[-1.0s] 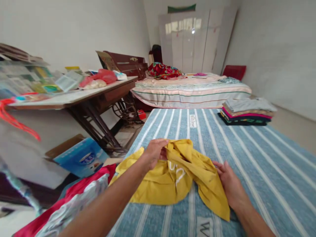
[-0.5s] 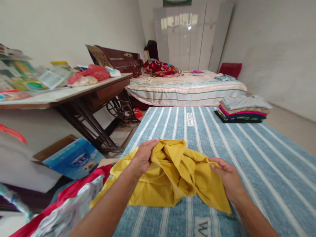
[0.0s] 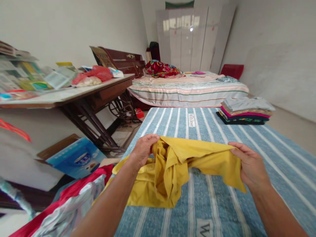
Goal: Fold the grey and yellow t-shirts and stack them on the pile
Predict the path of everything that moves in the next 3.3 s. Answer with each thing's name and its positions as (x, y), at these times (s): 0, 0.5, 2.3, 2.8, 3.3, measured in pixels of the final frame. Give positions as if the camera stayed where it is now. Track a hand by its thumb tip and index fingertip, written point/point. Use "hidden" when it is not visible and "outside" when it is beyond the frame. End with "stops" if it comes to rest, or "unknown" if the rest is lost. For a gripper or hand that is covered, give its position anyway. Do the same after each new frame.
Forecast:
yellow t-shirt: (170, 168) (171, 170) (191, 196) (179, 142) (175, 142)
left hand: (161, 138)/(160, 139) (161, 170)/(152, 162) (164, 189)/(167, 194) unknown
right hand: (228, 149)/(229, 145) (220, 157)/(219, 151) unknown

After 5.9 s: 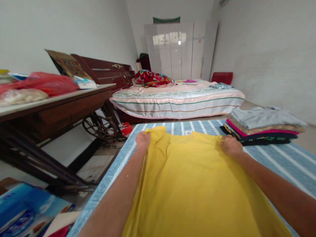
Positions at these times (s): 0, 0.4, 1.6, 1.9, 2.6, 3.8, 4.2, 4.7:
yellow t-shirt: (190, 188) (186, 192) outside outside outside outside outside outside
left hand: (157, 135)/(155, 135) (133, 144)/(131, 147) outside outside unknown
right hand: (223, 142)/(222, 141) (225, 137)/(221, 136) outside outside outside unknown

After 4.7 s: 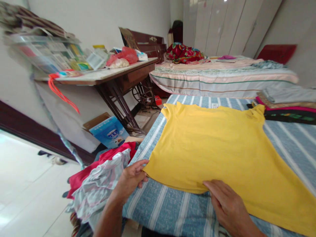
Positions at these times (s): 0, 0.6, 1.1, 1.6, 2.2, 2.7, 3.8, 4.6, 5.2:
yellow t-shirt: (215, 149) (215, 149) (216, 146) (216, 145) (215, 142) (215, 142) (215, 143) (217, 150) (217, 148)
left hand: (148, 173)/(149, 162) (145, 169)/(146, 164) (148, 154)/(148, 150) (151, 150)/(151, 147) (154, 150)/(153, 147) (154, 150)/(154, 147) (153, 152)/(152, 149) (144, 171)/(146, 168) (172, 178)/(175, 173)
right hand: (216, 193)/(204, 184) (221, 196)/(208, 184) (221, 195)/(211, 193) (216, 187)/(209, 184) (213, 184)/(210, 181) (214, 179)/(212, 183) (211, 180)/(212, 184) (213, 200)/(216, 209) (212, 200)/(215, 209)

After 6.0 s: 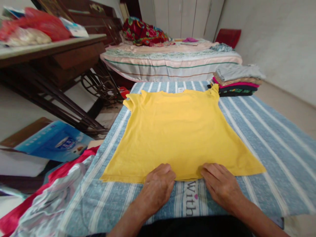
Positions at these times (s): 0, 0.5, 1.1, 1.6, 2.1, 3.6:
yellow t-shirt: (177, 133) (171, 130) (171, 127) (171, 125) (172, 126) (175, 125)
left hand: (171, 180)/(171, 187) (172, 180)/(174, 185) (175, 178)/(172, 182) (179, 176)/(174, 182) (181, 179)/(177, 183) (180, 179)/(176, 183)
right hand: (207, 177)/(200, 174) (210, 176)/(202, 175) (225, 161)/(218, 160) (243, 162)/(234, 154) (251, 159)/(243, 151) (251, 152)/(244, 148)

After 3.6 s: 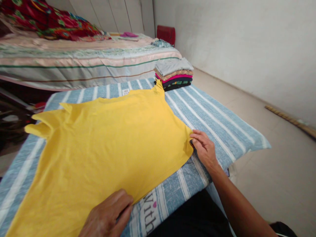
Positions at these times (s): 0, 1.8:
left hand: (134, 207)/(131, 214) (129, 190)/(131, 193)
right hand: (194, 140)/(189, 139) (205, 145)/(197, 140)

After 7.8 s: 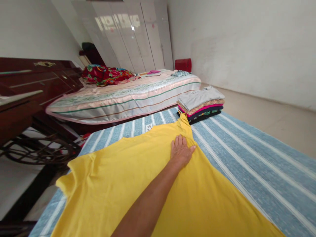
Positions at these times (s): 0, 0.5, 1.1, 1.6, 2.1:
left hand: (195, 145)/(184, 138) (208, 161)/(195, 149) (232, 185)/(211, 163) (236, 186)/(213, 164) (182, 232)/(173, 204)

